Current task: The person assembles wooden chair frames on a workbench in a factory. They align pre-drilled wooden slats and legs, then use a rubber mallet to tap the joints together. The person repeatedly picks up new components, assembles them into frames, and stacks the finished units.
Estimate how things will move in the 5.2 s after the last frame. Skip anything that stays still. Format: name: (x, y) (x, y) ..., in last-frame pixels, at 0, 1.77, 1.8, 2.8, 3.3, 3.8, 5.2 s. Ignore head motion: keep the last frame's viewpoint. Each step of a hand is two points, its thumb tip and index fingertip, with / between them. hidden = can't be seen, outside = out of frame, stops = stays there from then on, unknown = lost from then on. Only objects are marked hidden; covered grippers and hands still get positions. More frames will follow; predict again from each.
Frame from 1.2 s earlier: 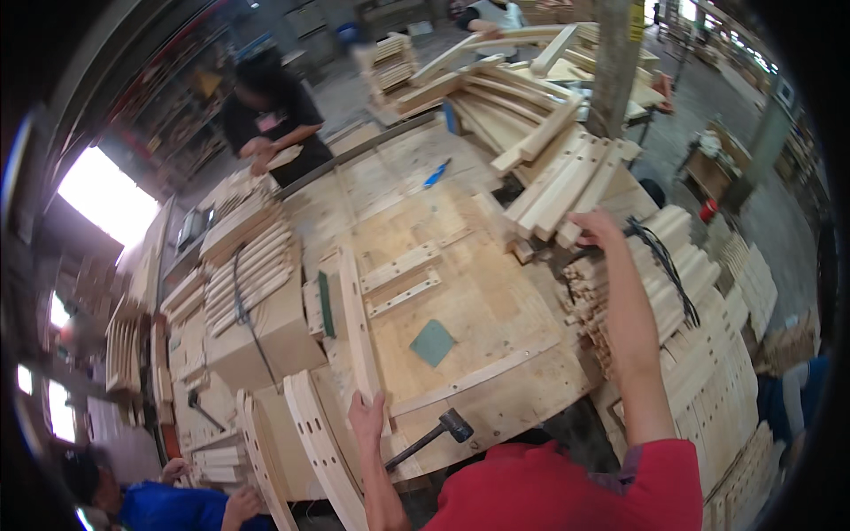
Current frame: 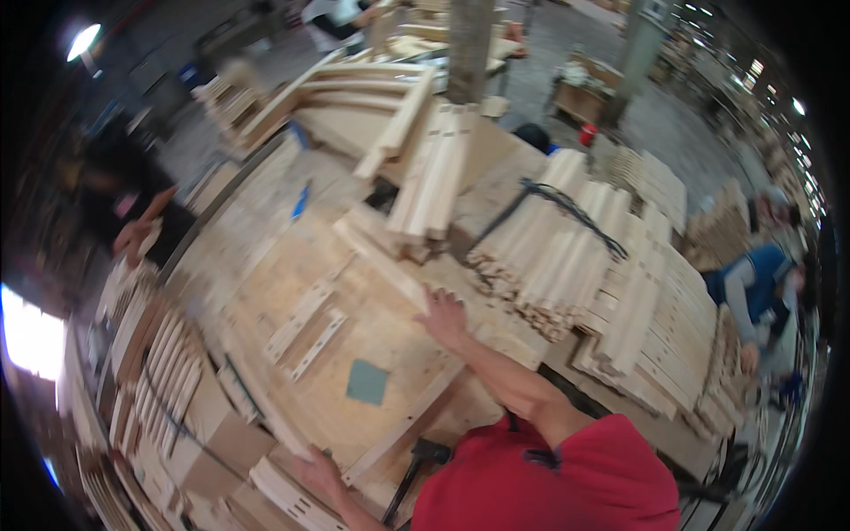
thin wooden rail: hidden (302, 352) (297, 355) (315, 338) (313, 339) (319, 335) (307, 334)
left hand: (311, 446)/(293, 449) (298, 420)/(270, 421) (299, 424)/(271, 424) (303, 436)/(278, 429) (305, 438)/(279, 431) (305, 438)/(280, 432) (308, 374)/(285, 363)
right hand: (416, 316)/(428, 285) (352, 355)/(348, 354) (346, 352)/(342, 350) (291, 385)/(283, 376) (292, 392)/(286, 380) (285, 401)/(286, 390) (414, 303)/(415, 273)

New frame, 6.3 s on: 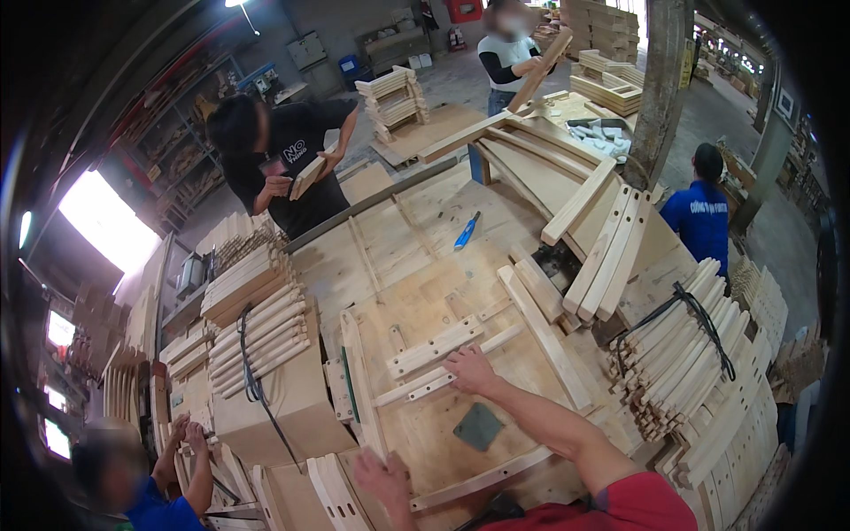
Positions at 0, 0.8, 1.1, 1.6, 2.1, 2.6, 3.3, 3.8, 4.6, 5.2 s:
wide drilled wooden slat: hidden (313, 194) (313, 194) (384, 252) (382, 279) (409, 319) (425, 322) (425, 325) (431, 328) (436, 326)
left hand: (396, 454)/(369, 447) (395, 458)/(373, 458) (401, 462)/(381, 463) (396, 465)/(379, 467) (401, 469)/(382, 473) (401, 463)/(382, 466) (399, 427)/(370, 415) (456, 319)/(443, 311) (459, 316)/(448, 315) (504, 334)/(493, 321)
right hand: (452, 385)/(447, 366) (448, 385)/(444, 362) (454, 283)/(458, 263) (414, 251)/(403, 244) (428, 283)/(412, 270) (444, 324)/(423, 312) (433, 331)/(427, 314) (557, 363)/(571, 335) (570, 370)/(575, 345) (566, 372)/(574, 346)

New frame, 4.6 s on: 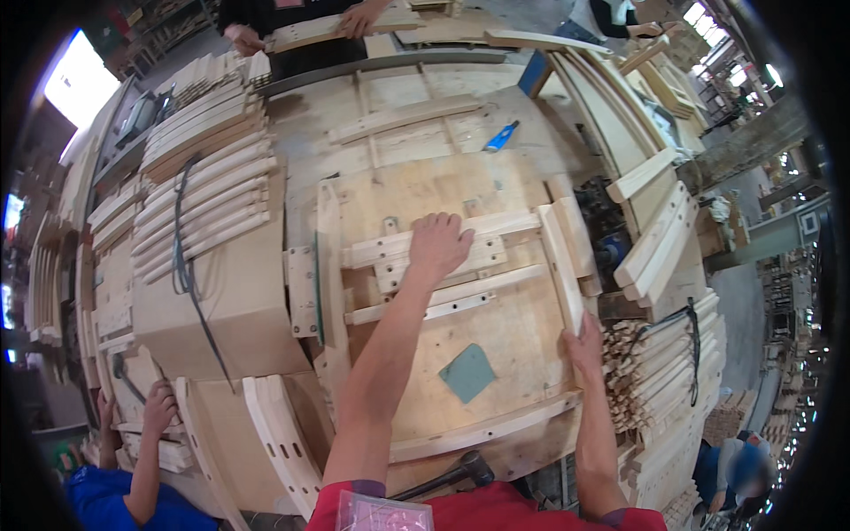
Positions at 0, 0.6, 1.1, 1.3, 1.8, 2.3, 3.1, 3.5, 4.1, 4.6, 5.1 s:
left hand: (475, 232)/(459, 226) (522, 271)/(514, 251) (526, 286)/(520, 274) (529, 287)/(522, 265) (348, 367)/(317, 349) (350, 367)/(319, 350) (419, 322)/(399, 298) (526, 280)/(525, 265) (528, 279)/(528, 268) (531, 274)/(528, 250) (514, 234)/(501, 217)
right hand: (570, 333)/(582, 308) (565, 333)/(580, 309) (563, 335)/(578, 308) (560, 331)/(576, 304) (374, 315)/(369, 302) (371, 323)/(366, 308) (470, 322)/(485, 303) (547, 322)/(569, 308) stops

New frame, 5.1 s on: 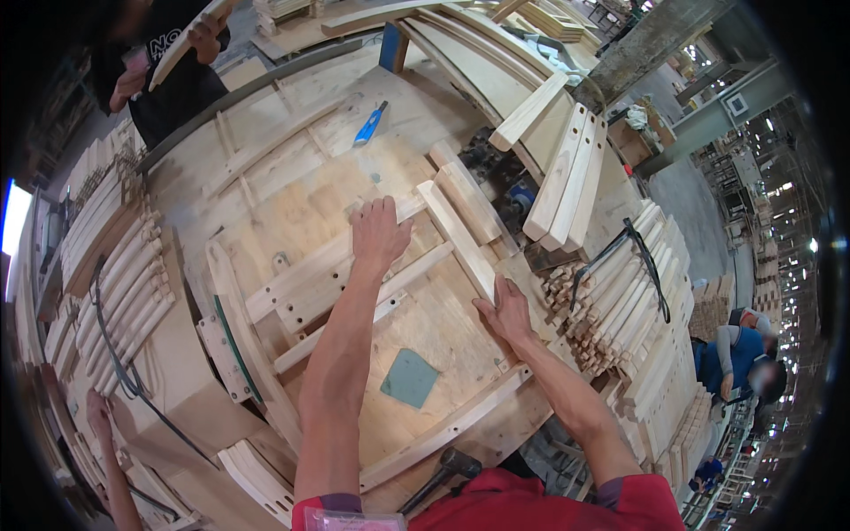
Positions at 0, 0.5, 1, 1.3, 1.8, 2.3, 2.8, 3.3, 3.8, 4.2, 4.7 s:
curved wooden chair leg: (471, 258) (466, 251) (458, 253) (443, 254) (461, 269) stops
black rubber mallet: (444, 475) (444, 475) (444, 475) (444, 475) (444, 475) (439, 480) (423, 482) (291, 475) (216, 379) (226, 339) (255, 355)
left hand: (410, 220)/(390, 207) (407, 222)/(390, 209) (404, 224)/(388, 211) (396, 245)/(378, 216) (427, 459)/(404, 447) (439, 486)/(434, 469) (437, 487)/(427, 470) (308, 483)/(305, 476) (201, 388)/(203, 391) (194, 383)/(198, 390) (283, 398)/(300, 417)
right hand: (474, 298)/(497, 275) (474, 303)/(494, 281) (465, 311)/(485, 286) (457, 311)/(476, 286) (337, 300)/(327, 235) (335, 314)/(309, 242) (336, 313)/(309, 240) (329, 319)/(302, 245) (328, 328)/(298, 256) (331, 326)/(303, 254) (362, 309)/(369, 247)

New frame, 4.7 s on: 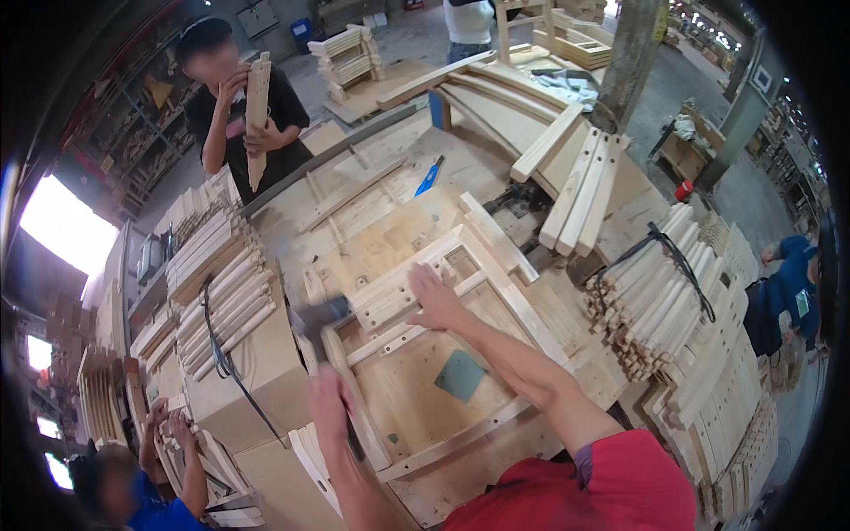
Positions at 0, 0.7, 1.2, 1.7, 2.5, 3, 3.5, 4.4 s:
curved wooden chair leg: (340, 369) (324, 368) (274, 205) (412, 62) (410, 84) stops
curved wooden chair leg: (511, 292) (495, 283) (610, 216) (549, 113) (532, 135) stops
thin wooden rail: (414, 323) (397, 315) (460, 186) (489, 69) (481, 97) stops
wide drilled wooden slat: (398, 279) (376, 276) (464, 97) (508, 53) (493, 82) stops
black rubber mallet: (323, 345) (468, 468) stops
curved wooden chair leg: (323, 458) (323, 458) (323, 458) (340, 485) (358, 509) (291, 485) (340, 401) (330, 361)
curved wooden chair leg: (603, 196) (603, 196) (603, 196) (603, 196) (603, 196) (603, 196) (601, 224) (492, 277)
left hand: (342, 382)/(354, 401) (374, 429)/(344, 430) (321, 319)/(277, 300) (334, 400)/(298, 390) outside (369, 529)/(347, 524) (375, 437)/(357, 427) (360, 407)/(326, 396)
right hand: (414, 328)/(417, 278) (517, 331)/(514, 311) (601, 295)/(592, 288) (529, 102)/(523, 116) (585, 219)/(574, 217) (592, 242)/(595, 248) (584, 305)/(575, 288) (509, 315)/(520, 294)

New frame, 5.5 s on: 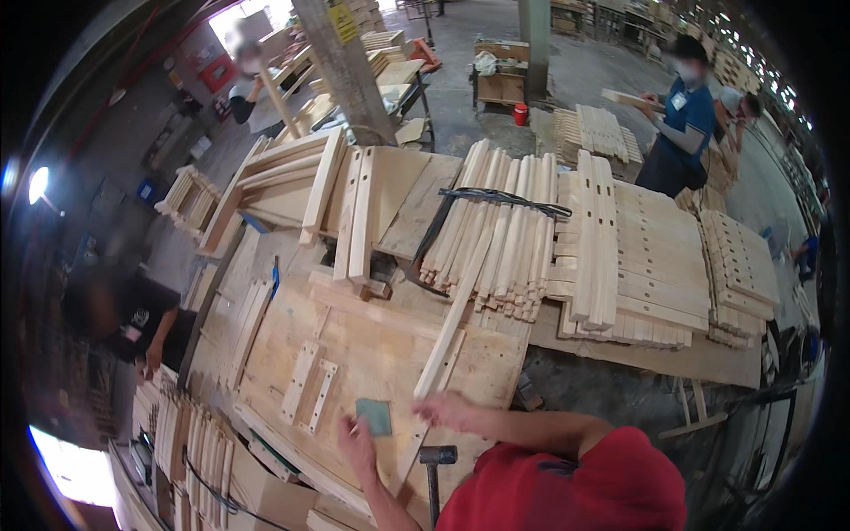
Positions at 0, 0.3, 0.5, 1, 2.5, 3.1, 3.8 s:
curved wooden chair leg: (299, 462) (299, 462) (299, 462) (289, 447) (293, 453) (290, 440) (296, 445)
thin wooden rail: (453, 319) (440, 367) (380, 379) (322, 364) (311, 393) stops
wide drilled wooden slat: (251, 339) (251, 339) (251, 339) (251, 339) (251, 339) (243, 323) (291, 359)
left hand: (362, 422)/(349, 417) (436, 403)/(438, 393) (405, 422)/(402, 409) (338, 467)/(311, 474) (348, 481)/(323, 482) (349, 475)/(325, 476) (345, 472)/(322, 474)
right hand: (411, 401)/(410, 407) (421, 471)/(429, 474) (407, 413)/(405, 396) (310, 401)/(319, 394) (279, 413)/(266, 410) (251, 318)/(242, 315) (301, 368)/(280, 364)

